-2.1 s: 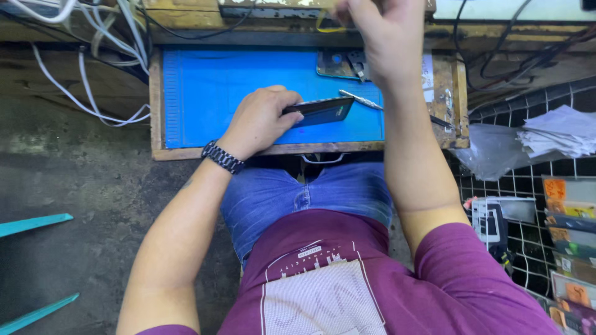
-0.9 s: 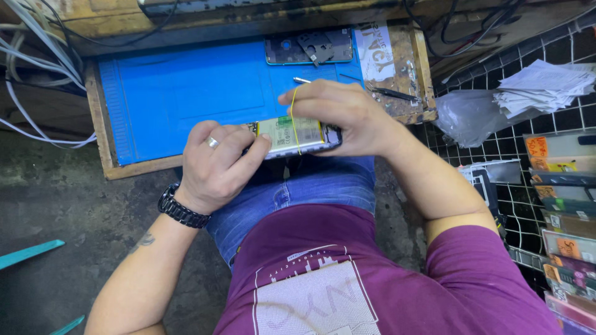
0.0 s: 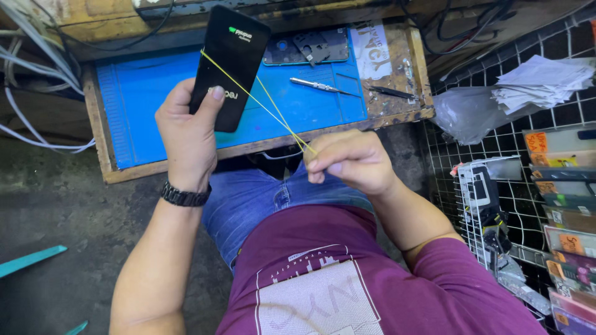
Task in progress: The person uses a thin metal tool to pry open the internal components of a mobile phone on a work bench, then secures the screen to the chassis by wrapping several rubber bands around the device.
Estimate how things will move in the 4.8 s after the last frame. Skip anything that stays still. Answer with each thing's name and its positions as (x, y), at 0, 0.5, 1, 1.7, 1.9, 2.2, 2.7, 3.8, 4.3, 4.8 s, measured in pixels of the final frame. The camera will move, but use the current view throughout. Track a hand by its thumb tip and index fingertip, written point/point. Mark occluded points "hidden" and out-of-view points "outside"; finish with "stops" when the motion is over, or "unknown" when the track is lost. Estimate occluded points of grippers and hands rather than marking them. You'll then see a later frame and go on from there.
black smartphone with exposed battery: (229, 69) (228, 66) (276, 103) (296, 142) (293, 131) (243, 83) (241, 85) (276, 103) (272, 92) (269, 101)
yellow rubber band: (264, 104) (282, 64) (313, 73) (311, 107) (305, 119) (259, 94) (255, 82) (290, 94) (278, 91) (278, 97)
left hand: (222, 87)/(217, 79) (226, 91)/(221, 82) (251, 122)/(255, 110) (275, 157)/(286, 146) (259, 144)/(269, 132) (229, 106)/(223, 98) (232, 105)/(228, 91) (253, 127)/(258, 110) (257, 111)/(254, 100) (254, 118)/(253, 105)
right hand: (327, 170)/(313, 165) (354, 67)/(347, 28) (320, 100)/(322, 21) (303, 83)/(297, 41) (308, 97)/(293, 50) (306, 127)/(303, 71) (339, 82)/(323, 64) (322, 67)/(304, 41) (306, 69)/(301, 52) (298, 71)/(294, 45)

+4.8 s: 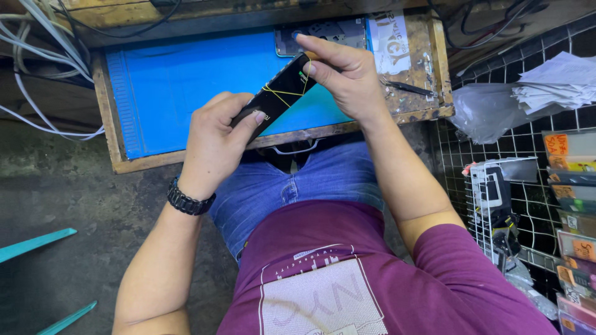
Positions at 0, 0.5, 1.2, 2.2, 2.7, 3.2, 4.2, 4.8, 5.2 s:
black smartphone with exposed battery: (275, 98) (280, 102) (288, 107) (279, 90) (278, 106) (276, 107) (273, 103) (264, 85) (265, 88)
yellow rubber band: (284, 94) (289, 101) (296, 101) (288, 85) (290, 101) (289, 102) (287, 97) (284, 82) (284, 85)
left hand: (260, 115)/(258, 101) (263, 120)/(261, 108) (272, 126)/(272, 115) (257, 97)/(258, 91) (255, 130)/(249, 83) (253, 135)/(237, 95) (239, 125)/(232, 102) (220, 90)/(215, 70) (224, 92)/(216, 66)
right hand: (306, 67)/(302, 40) (315, 77)/(304, 73) (317, 102)/(294, 78) (314, 92)/(312, 56) (312, 112)/(301, 99) (312, 114)/(300, 100) (310, 104)/(303, 89) (297, 78)/(298, 58) (298, 79)/(296, 57)

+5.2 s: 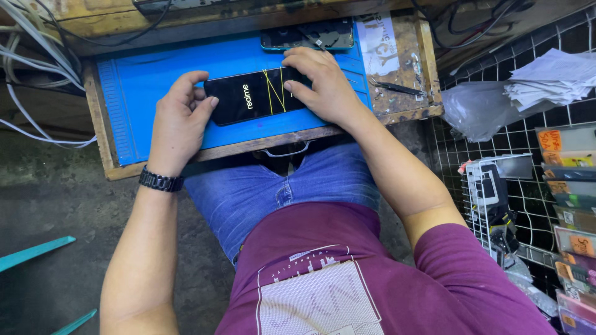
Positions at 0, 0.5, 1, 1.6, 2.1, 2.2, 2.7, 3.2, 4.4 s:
black smartphone with exposed battery: (256, 95) (251, 98) (250, 95) (250, 95) (250, 95) (250, 95) (247, 97) (247, 98) (258, 138)
yellow rubber band: (275, 91) (270, 93) (268, 91) (268, 91) (268, 91) (268, 91) (263, 92) (262, 99) hidden
left hand: (216, 100)/(207, 75) (214, 103)/(205, 82) (230, 124)/(197, 68) (229, 125)/(201, 66) (223, 123)/(202, 79) (223, 126)/(201, 79) (222, 127)/(203, 79) (222, 131)/(201, 85) (228, 164)/(222, 144)
right hand: (288, 85)/(285, 63) (318, 84)/(309, 69) (319, 78)/(311, 58) (321, 81)/(311, 63) (317, 82)/(308, 65) (312, 85)/(306, 67) (272, 106)/(257, 63) (270, 110)/(254, 72) (274, 156)/(263, 139)

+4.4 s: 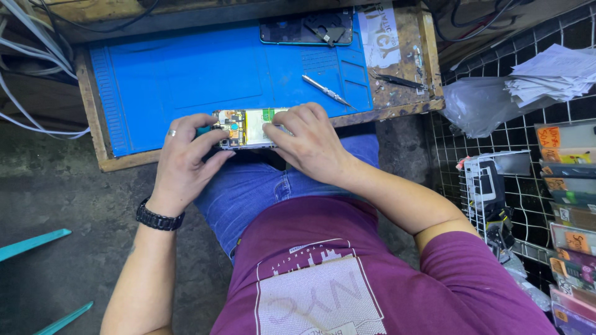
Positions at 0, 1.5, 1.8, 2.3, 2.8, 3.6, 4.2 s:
black smartphone with exposed battery: (261, 128) (265, 116) (265, 116) (266, 121) (259, 122) (253, 111) (242, 101)
yellow rubber band: hidden (284, 109) (286, 107) (289, 112) (280, 136) (274, 133) (263, 124)
left hand: (230, 154)/(225, 133) (216, 101)/(212, 83) (221, 101)/(219, 84) (228, 96)/(219, 84) (235, 100)/(226, 81) (238, 94)/(222, 76) (217, 87)/(206, 80)
right hand: (277, 147)/(267, 129) (287, 139)/(274, 126) (284, 139)/(273, 127) (274, 152)/(270, 128) (254, 101)/(244, 97) (257, 84)/(250, 83) (245, 69)/(234, 67)

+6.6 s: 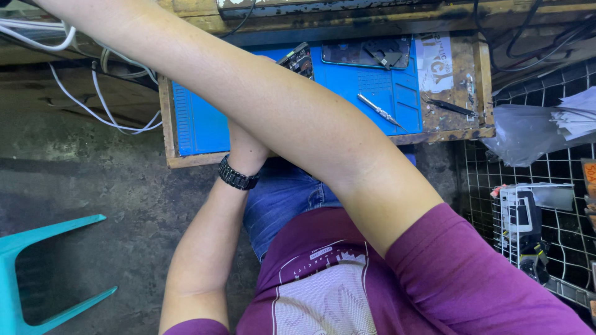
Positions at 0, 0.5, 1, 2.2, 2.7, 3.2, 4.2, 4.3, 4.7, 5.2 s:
black smartphone with exposed battery: (296, 63) (299, 58) (279, 109) (274, 102) (290, 88) (285, 91) (281, 93) (282, 93) (279, 94) (253, 82)
yellow rubber band: hidden hidden hidden hidden (297, 106) (293, 110) (290, 117) (289, 114) (285, 118) (276, 101)
green rubber band: hidden hidden hidden hidden hidden hidden (271, 72) (272, 63) (270, 84) (257, 87)
left hand: (286, 104)/(270, 80) (286, 102)/(277, 84) (289, 85)/(276, 61) (295, 94)/(283, 72) (286, 84)/(271, 73) (278, 83)/(263, 67) (271, 91)/(252, 52) (272, 93)/(258, 56) (269, 94)/(258, 69) (234, 72)/(212, 56)

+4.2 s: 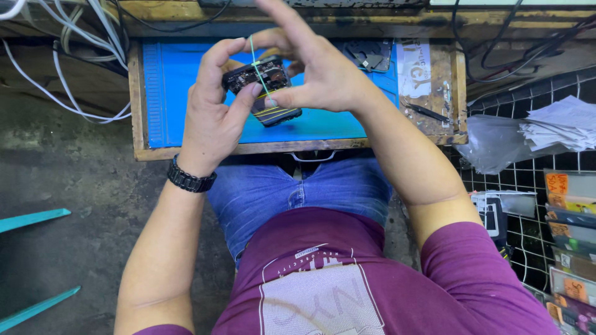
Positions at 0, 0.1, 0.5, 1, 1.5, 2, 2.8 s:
black smartphone with exposed battery: (266, 89) (268, 89) (265, 90) (238, 76) (221, 66) (239, 77) (268, 98)
yellow rubber band: (275, 114) (275, 110) (270, 115) (262, 97) (248, 86) (262, 93) (274, 99)
green rubber band: (258, 67) (259, 58) (256, 80) (242, 82) (237, 77) (240, 80) (269, 94)
left hand: (257, 87)/(239, 45) (258, 89)/(246, 49) (254, 89)/(244, 63) (219, 65)/(196, 46) (184, 52)/(159, 34) (202, 63)/(182, 48) (229, 86)/(236, 85)
right hand: (270, 105)/(267, 2) (272, 102)/outside (270, 110)/(258, 9) (290, 122)/(273, 55) (312, 112)/(294, 75) (298, 111)/(288, 103) (301, 106)/(307, 64)

